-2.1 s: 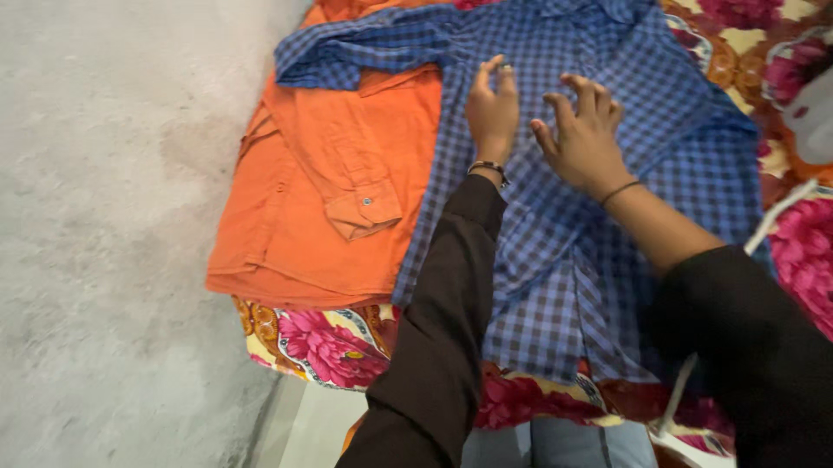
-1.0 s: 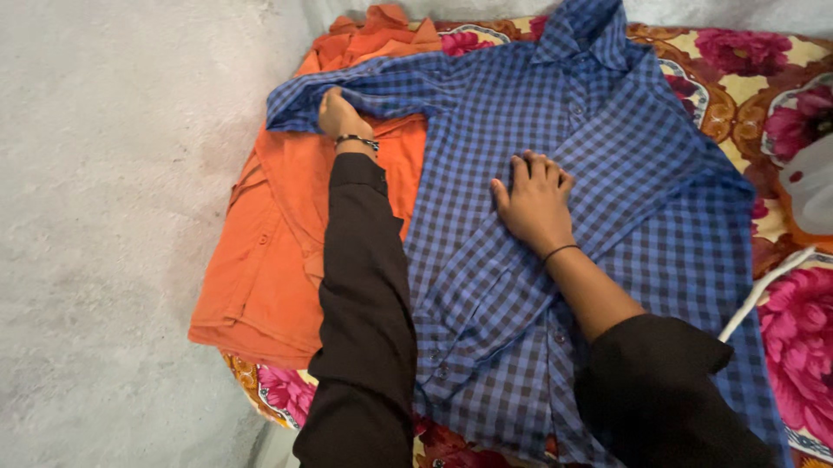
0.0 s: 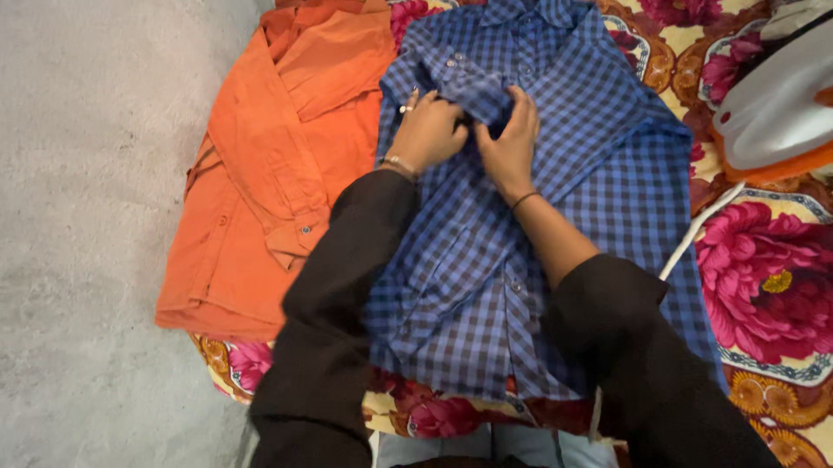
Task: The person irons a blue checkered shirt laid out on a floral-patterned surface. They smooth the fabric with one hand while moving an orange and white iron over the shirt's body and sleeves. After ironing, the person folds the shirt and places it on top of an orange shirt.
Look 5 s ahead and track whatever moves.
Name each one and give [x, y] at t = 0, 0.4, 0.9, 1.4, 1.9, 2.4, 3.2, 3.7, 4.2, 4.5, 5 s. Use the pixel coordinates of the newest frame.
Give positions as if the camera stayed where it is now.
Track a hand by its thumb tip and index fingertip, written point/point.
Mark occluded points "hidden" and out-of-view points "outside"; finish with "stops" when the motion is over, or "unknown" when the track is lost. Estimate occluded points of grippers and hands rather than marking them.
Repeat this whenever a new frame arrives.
left hand: [460, 126]/[461, 117] [450, 129]/[448, 115] [478, 108]/[479, 99] [437, 112]/[436, 101] [430, 109]/[415, 80] [432, 108]/[408, 84] [434, 113]/[411, 89] [434, 112]/[411, 88] [422, 101]/[410, 82] [428, 113]/[413, 95] [419, 107]/[403, 88]
right hand: [481, 124]/[514, 92] [585, 80]/[579, 85] [610, 60]/[602, 55] [606, 72]/[594, 66] [580, 110]/[567, 133] [556, 219]/[562, 153] [615, 261]/[626, 227] [610, 318]/[592, 285] [574, 260]/[574, 236] [502, 74]/[509, 67] [469, 13]/outside

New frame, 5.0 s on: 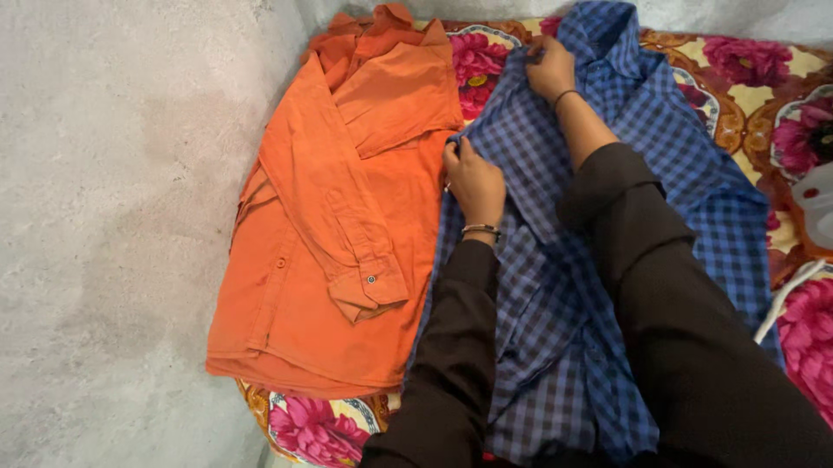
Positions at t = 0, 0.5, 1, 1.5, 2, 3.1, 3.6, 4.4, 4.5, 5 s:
blue checkered shirt: [592, 247] [577, 243] [584, 242] [584, 242] [591, 247] [610, 268] [611, 258] [590, 254] stops
orange and white iron: [815, 202] [815, 202] [815, 202] [815, 202] [815, 202] [815, 202] [815, 202] [815, 202] [815, 202] outside
left hand: [479, 154]/[463, 133] [514, 163]/[496, 134] [517, 161]/[494, 134] [519, 148]/[500, 127] [534, 157]/[529, 154] [678, 439]/[681, 425] [699, 459]/[705, 440] [677, 370]/[682, 323] [669, 365]/[680, 317] [673, 388]/[721, 360]
right hand: [526, 55]/[532, 41] [493, 96]/[513, 69] [546, 199]/[560, 153] [661, 329]/[661, 301] [675, 407]/[685, 391] [782, 384]/[812, 383] [729, 399]/[747, 352] [698, 378]/[698, 334] [735, 350]/[745, 319] outside

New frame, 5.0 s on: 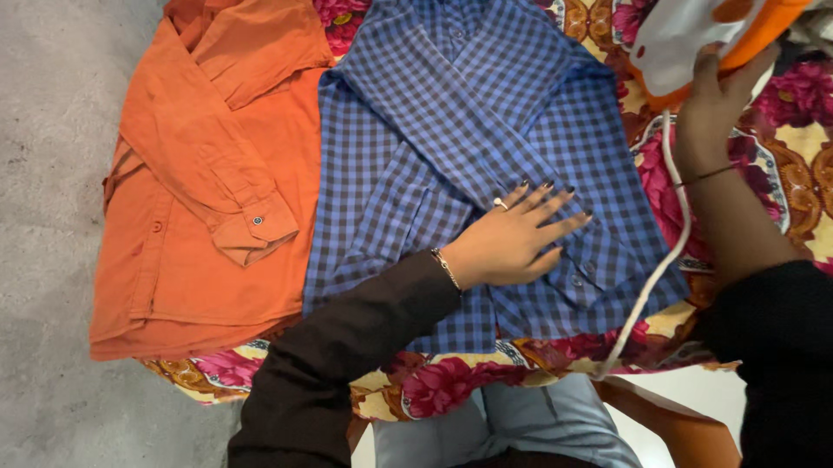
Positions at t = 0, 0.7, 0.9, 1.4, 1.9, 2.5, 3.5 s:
orange and white iron: [709, 36] [555, 156] [542, 170] [552, 186] [567, 214] [602, 249] [582, 133]
left hand: [553, 257]/[583, 220] [424, 145]/[440, 118] [432, 149]/[454, 127] [436, 156]/[453, 138] [495, 174]/[489, 141] [498, 190]/[503, 154] [571, 291]/[598, 251]
right hand: [704, 66]/[760, 32] [565, 135]/[590, 126] [520, 144]/[547, 135] [522, 157]/[545, 143] [541, 196]/[567, 180] [581, 248]/[610, 226] [577, 124]/[609, 113]

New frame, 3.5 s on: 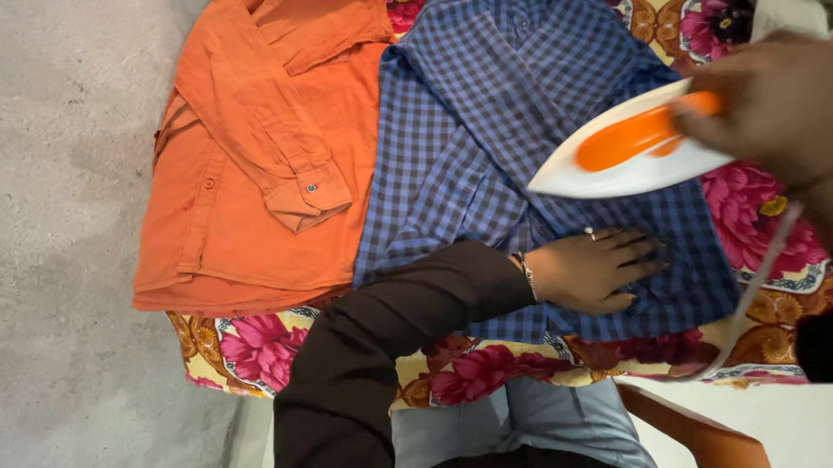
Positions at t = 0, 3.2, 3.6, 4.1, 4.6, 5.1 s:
orange and white iron: [657, 137] [472, 28] [453, 58] [445, 59] [440, 50] [436, 62]
left hand: [629, 298]/[664, 260] [609, 252]/[605, 227] [609, 255]/[609, 226] [599, 257]/[614, 221] [603, 257]/[613, 229] [594, 260]/[606, 241]
right hand: [669, 125]/[703, 117] [489, 16]/outside [467, 54]/outside [461, 52]/outside [455, 43]/outside [446, 58]/outside

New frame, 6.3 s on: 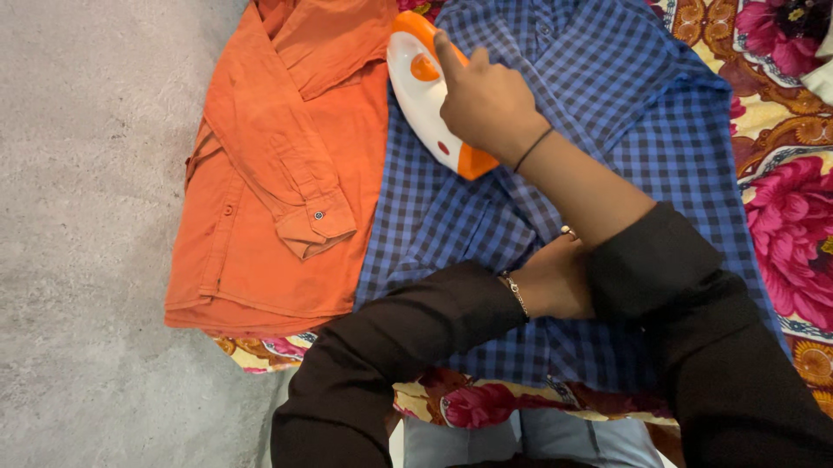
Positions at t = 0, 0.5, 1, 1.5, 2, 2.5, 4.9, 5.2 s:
orange and white iron: [442, 99] [435, 103] [431, 118] [441, 114] [480, 66] [488, 59] hidden hidden
left hand: [622, 296]/[645, 263] [620, 297]/[642, 260] [624, 298]/[645, 263] [612, 306]/[637, 278] [621, 299]/[648, 261] [617, 295]/[640, 268] [466, 118]/[441, 90] [455, 114]/[439, 89]
right hand: [455, 97]/[443, 31] [451, 102]/[434, 38] [446, 116]/[424, 55] [458, 104]/[438, 40] [502, 58]/[486, 3] [515, 41]/[502, 9] unknown

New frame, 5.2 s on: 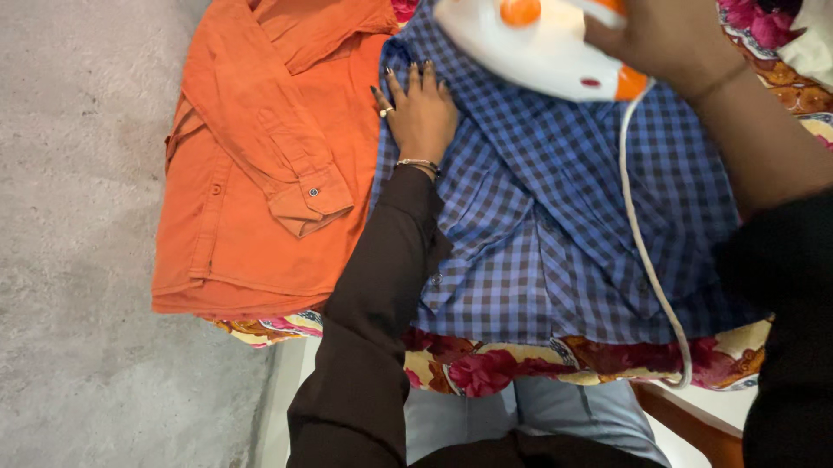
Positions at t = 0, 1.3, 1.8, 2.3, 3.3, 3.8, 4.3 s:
blue checkered shirt: [536, 143] [536, 143] [536, 143] [536, 143] [568, 172] [576, 152] [569, 156]
orange and white iron: hidden [629, 90] [586, 114] [605, 129] [691, 144] [724, 123] [720, 111]
left hand: [443, 88]/[426, 62] [462, 92]/[423, 66] [479, 94]/[486, 61] [490, 114]/[495, 87] [650, 275]/[646, 263] [680, 306]/[686, 280] [668, 316]/[684, 294]

